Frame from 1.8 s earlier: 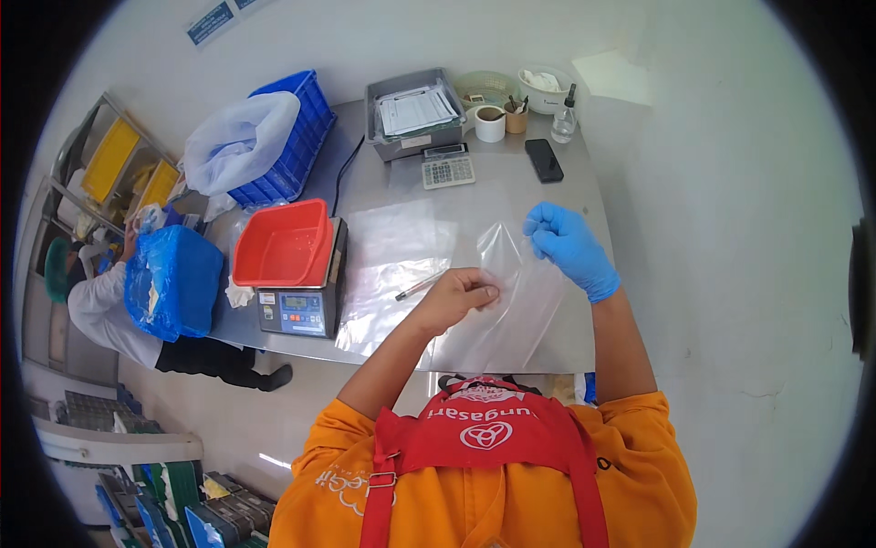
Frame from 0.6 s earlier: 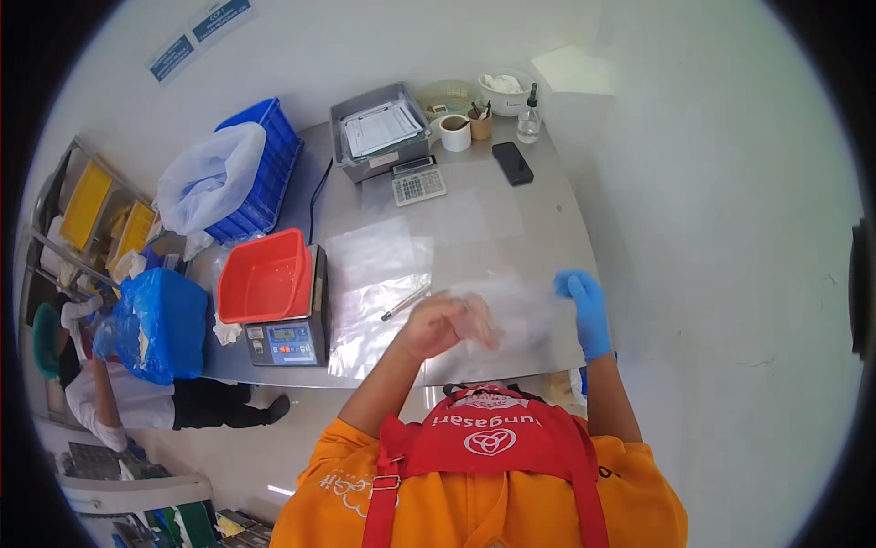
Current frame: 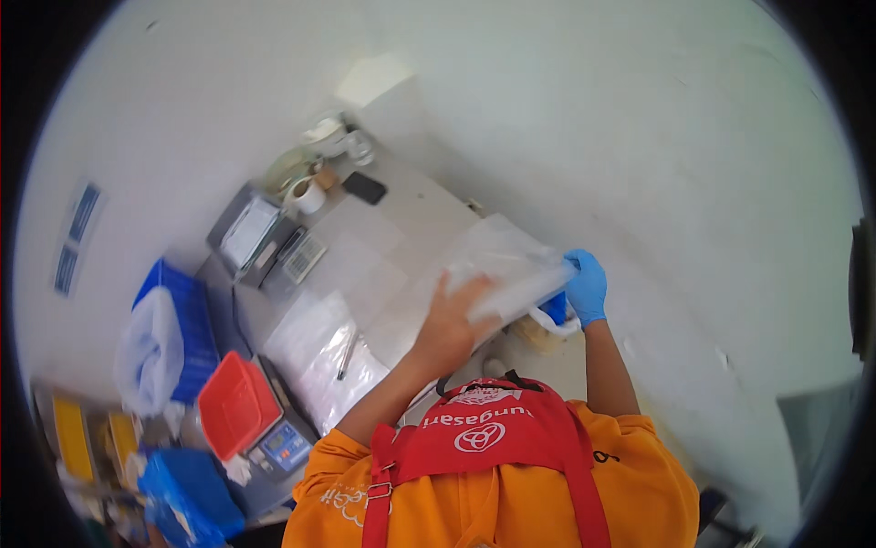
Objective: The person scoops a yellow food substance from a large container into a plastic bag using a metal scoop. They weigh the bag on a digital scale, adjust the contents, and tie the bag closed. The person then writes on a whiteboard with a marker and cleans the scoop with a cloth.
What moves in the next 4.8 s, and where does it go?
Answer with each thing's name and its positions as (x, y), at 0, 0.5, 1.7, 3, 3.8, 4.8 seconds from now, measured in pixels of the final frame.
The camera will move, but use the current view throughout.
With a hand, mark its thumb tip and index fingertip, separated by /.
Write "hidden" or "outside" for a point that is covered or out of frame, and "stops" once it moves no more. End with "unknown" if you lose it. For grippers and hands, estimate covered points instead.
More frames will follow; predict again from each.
clear plastic bag: (506, 267) (638, 423) (591, 502) (707, 541) (213, 481) (231, 402)
left hand: (461, 319)/(476, 305) (586, 428)/(626, 412) (588, 507)/(590, 499) (685, 536)/(711, 516) (190, 514)/(168, 495) (306, 447)/(306, 435)
right hand: (567, 270)/(569, 256) (601, 435)/(614, 423) outside outside (600, 542)/(599, 538) outside

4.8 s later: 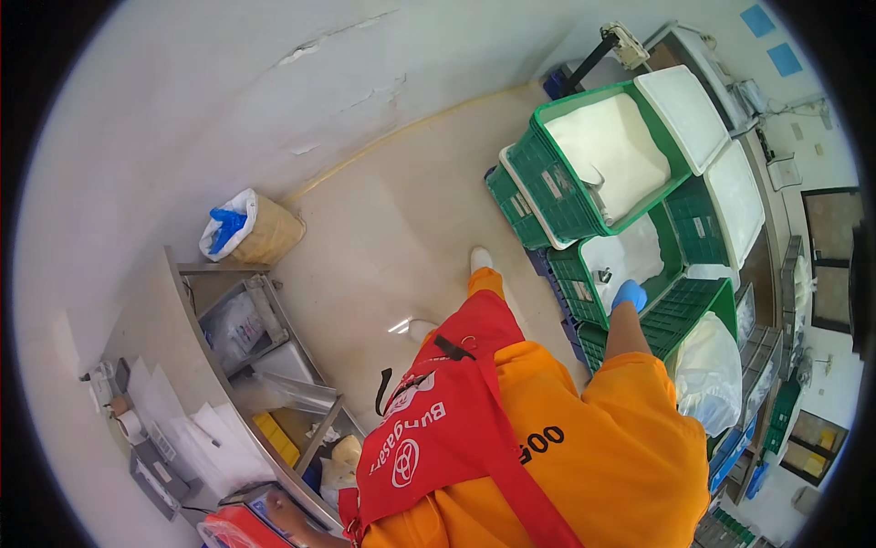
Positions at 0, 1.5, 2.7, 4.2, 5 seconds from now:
metal scoop: (597, 189) hidden (596, 151) (650, 149) (653, 159)
left hand: (286, 502)/(278, 497) (321, 504)/(298, 519) (496, 197)/(490, 180) (604, 72)/(614, 65) (603, 88)/(615, 80)
right hand: (630, 275)/(627, 276) (501, 218)/(501, 221) (621, 142)/(606, 147) (610, 82)/(610, 89) (612, 102)/(611, 105)

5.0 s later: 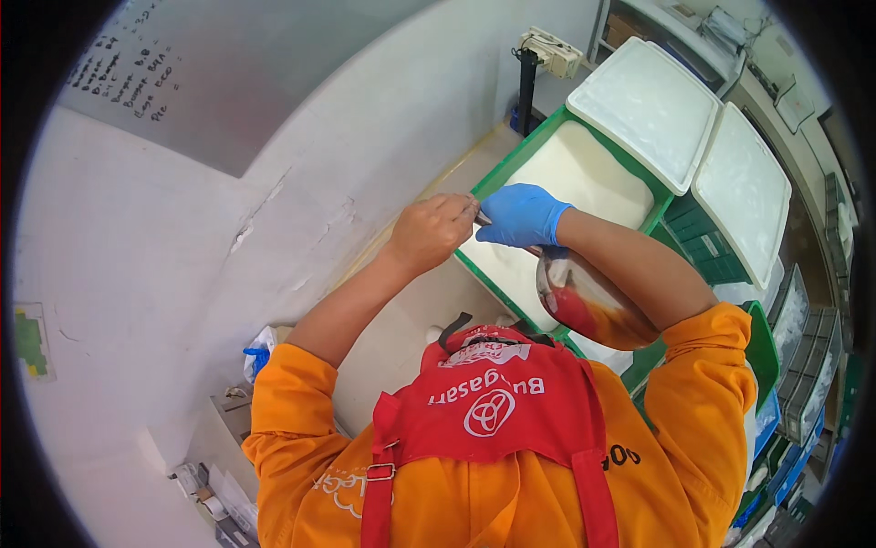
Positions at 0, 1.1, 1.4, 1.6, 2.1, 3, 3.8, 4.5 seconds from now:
metal scoop: (564, 278) (557, 270) (533, 268) (534, 268) (508, 275) (399, 300) (286, 333) (239, 378)
white sticker label: hidden hidden (433, 217) (413, 214) (395, 227) (341, 247) (219, 306) (185, 369)
left hand: (465, 224)/(475, 207) (448, 222)/(453, 213) (414, 216)/(416, 206) (391, 221)/(391, 211) (390, 239)/(385, 232) (383, 256)/(384, 247) (252, 300)/(239, 290) (206, 356)/(204, 353)
right hand: (485, 233)/(497, 225) (469, 235)/(483, 228) (441, 240)/(460, 229) (440, 240)/(457, 226) (422, 251)/(434, 234) (345, 251)/(351, 237) (217, 299)/(214, 298) (184, 365)/(181, 363)

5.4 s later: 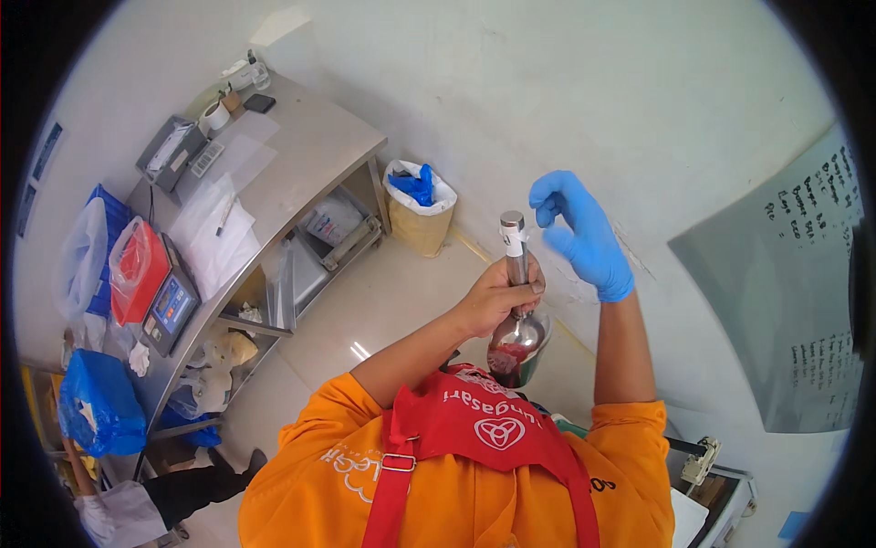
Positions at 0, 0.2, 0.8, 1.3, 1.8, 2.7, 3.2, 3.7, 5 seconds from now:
metal scoop: (520, 323) (512, 325) (512, 339) (496, 331) (480, 324) (476, 314) (474, 321) (458, 332) (408, 290)
white sticker label: (513, 240) (497, 228) (510, 223) (497, 206) (464, 204) (489, 233) (479, 212) (539, 206) (515, 239)
left hand: (542, 286)/(533, 276) (531, 282)/(519, 275) (523, 305)/(507, 296) (519, 271)/(494, 286) (507, 248)/(509, 255) (493, 269)/(483, 274) (445, 228)/(475, 261) (399, 243)/(447, 286) (363, 219)/(401, 223)
right hand: (542, 211)/(543, 210) (509, 242)/(527, 248) (522, 208)/(535, 233) (518, 188)/(524, 199) (498, 230)/(500, 219) (495, 226)/(484, 215) (493, 192)/(489, 193) (549, 181)/(540, 183) (515, 233)/(519, 234)

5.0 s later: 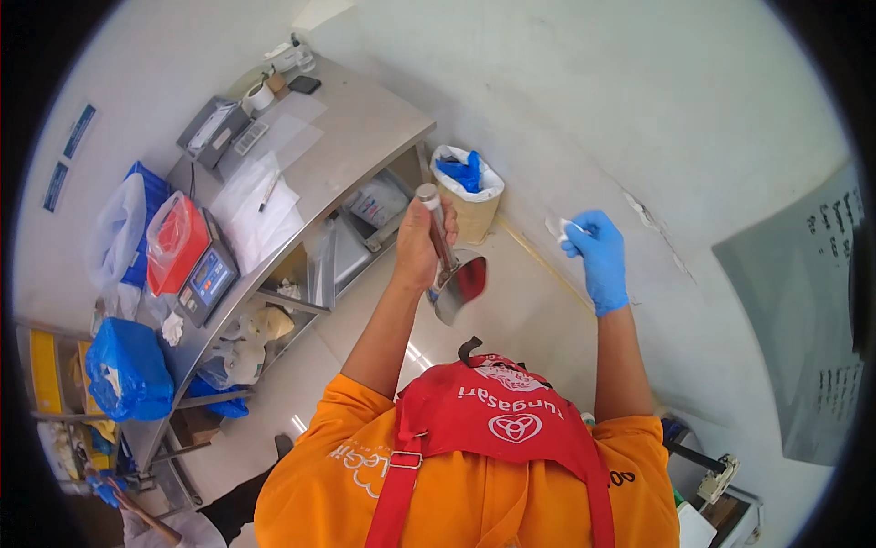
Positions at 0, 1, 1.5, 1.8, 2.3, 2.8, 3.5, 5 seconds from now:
metal scoop: (453, 274) (352, 205) (343, 131) (327, 95) (333, 108) (325, 115) (313, 128) (328, 126)
white sticker label: (563, 230) (480, 179) hidden hidden hidden hidden hidden hidden
left hand: (412, 200)/(450, 206) (325, 176)/(336, 179) (294, 124)/(297, 130) (289, 89)/(283, 94) (282, 112)/(275, 90) (261, 135)/(260, 113) (254, 136)/(257, 119) (268, 116)/(270, 116)
right hand: (563, 224)/(568, 225) (484, 172)/(480, 170) (475, 156)/(480, 161) (360, 101)/(351, 99) (312, 115)/(319, 123) (292, 125)/(312, 128) (279, 132)/(301, 137) (290, 123)/(310, 128)

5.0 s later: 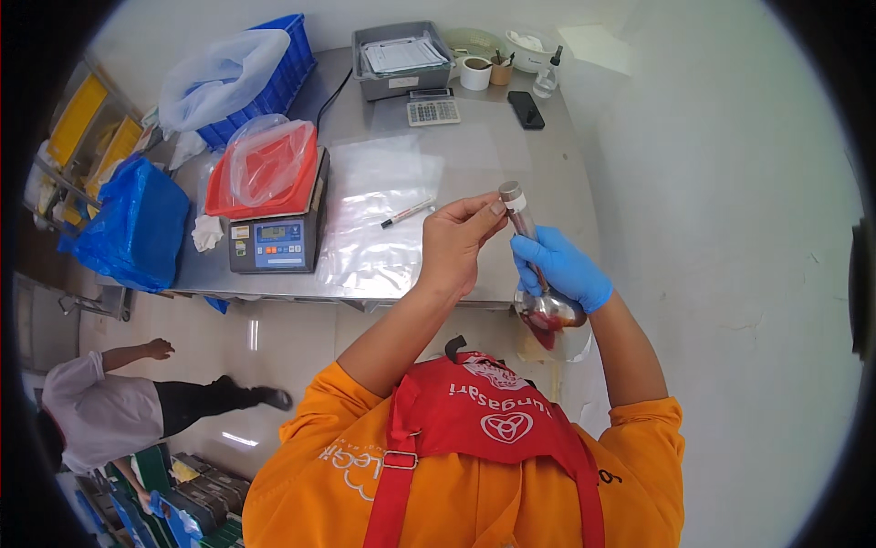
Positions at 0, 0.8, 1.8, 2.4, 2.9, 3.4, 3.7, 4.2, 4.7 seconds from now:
metal scoop: (546, 300) (559, 313) (560, 310) (573, 313) (569, 308) (557, 304) (555, 306) (555, 313) (559, 312)
left hand: (499, 205)/(499, 200) (528, 218)/(526, 209) (532, 216)/(533, 220) (549, 217)/(553, 218) (545, 210)/(547, 208) (529, 203)/(527, 207) (530, 200)/(534, 202) (545, 202)/(542, 202) (547, 210)/(548, 204)
right hand: (513, 242)/(525, 265) (556, 246)/(553, 278) (547, 247)/(549, 275) (569, 244)/(568, 271) (548, 246)/(557, 270) (531, 242)/(541, 262) (538, 241)/(544, 264) stops

